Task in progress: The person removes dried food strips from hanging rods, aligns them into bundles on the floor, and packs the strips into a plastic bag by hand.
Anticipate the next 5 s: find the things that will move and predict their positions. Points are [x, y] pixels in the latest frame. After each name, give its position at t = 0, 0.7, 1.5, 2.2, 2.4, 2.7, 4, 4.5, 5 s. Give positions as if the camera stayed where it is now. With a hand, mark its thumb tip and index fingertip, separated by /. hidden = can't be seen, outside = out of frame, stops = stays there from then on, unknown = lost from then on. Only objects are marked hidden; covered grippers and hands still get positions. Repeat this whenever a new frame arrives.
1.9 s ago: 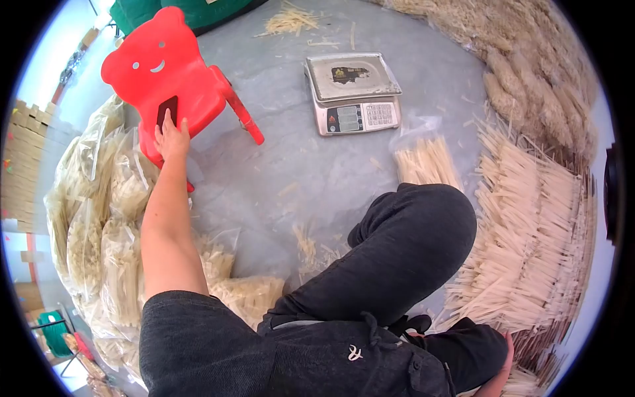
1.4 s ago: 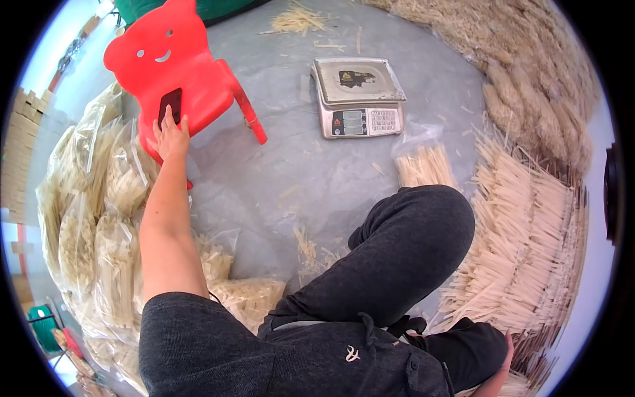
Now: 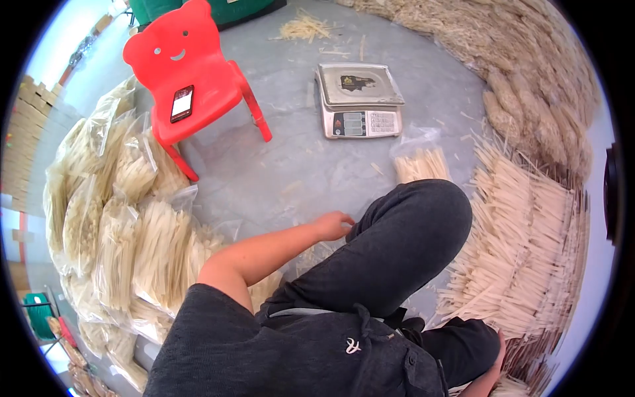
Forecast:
long thin metal rod: hidden hidden [522, 275] [522, 275] [522, 275] [522, 275] [517, 271] [487, 291] [492, 302]
row of pale dried food strips: hidden hidden [500, 266] [500, 266] [500, 266] [500, 266] [506, 272] [481, 285] [488, 295]
small handful of loose dried strips: hidden hidden [481, 311] [478, 302] [484, 293] [486, 261] hidden hidden hidden
left hand: [349, 230]/[351, 224] [378, 253]/[380, 246] [497, 291]/[498, 290] [470, 292]/[467, 286] [477, 290]/[471, 291] [484, 245]/[481, 244] [527, 219]/[538, 214] [500, 236]/[503, 239] [504, 260]/[506, 262]
right hand: [501, 330]/[491, 333] [499, 336]/[489, 338] [476, 338]/[472, 337] [471, 300]/[470, 300] [469, 299]/[469, 295] [492, 315]/[495, 314] [482, 347]/[477, 356] [459, 357]/[469, 357] [475, 356]/[484, 355]

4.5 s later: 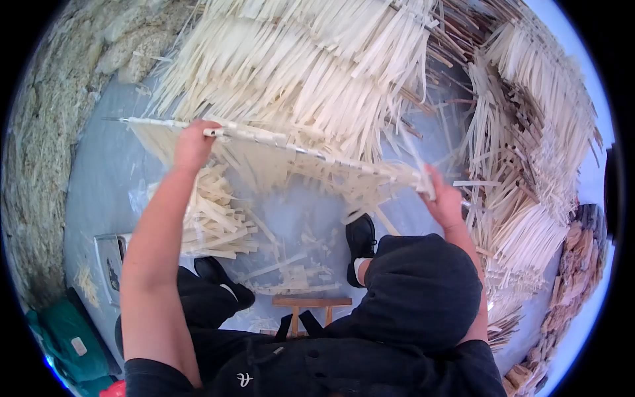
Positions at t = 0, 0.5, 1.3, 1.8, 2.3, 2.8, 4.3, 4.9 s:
long thin metal rod: [306, 152] [324, 150] [314, 148] [325, 169] [317, 174] [342, 177] [360, 188] [398, 208]
row of pale dried food strips: [293, 164] [303, 163] [293, 165] [302, 169] [303, 181] [277, 177] [271, 179] [271, 183]
left hand: [212, 135]/[217, 128] [241, 139]/[247, 128] [262, 138]/[265, 133] [273, 156]/[277, 150] [265, 163]/[265, 165] [311, 165]/[314, 144] [341, 184]/[343, 179] [333, 182]/[337, 176]
right hand: [419, 193]/[427, 173] [426, 184]/[433, 156] [418, 180]/[417, 169] [378, 186]/[385, 172] [396, 191]/[392, 188] [367, 198]/[364, 183] [375, 203]/[375, 205] [451, 240]/[452, 232]

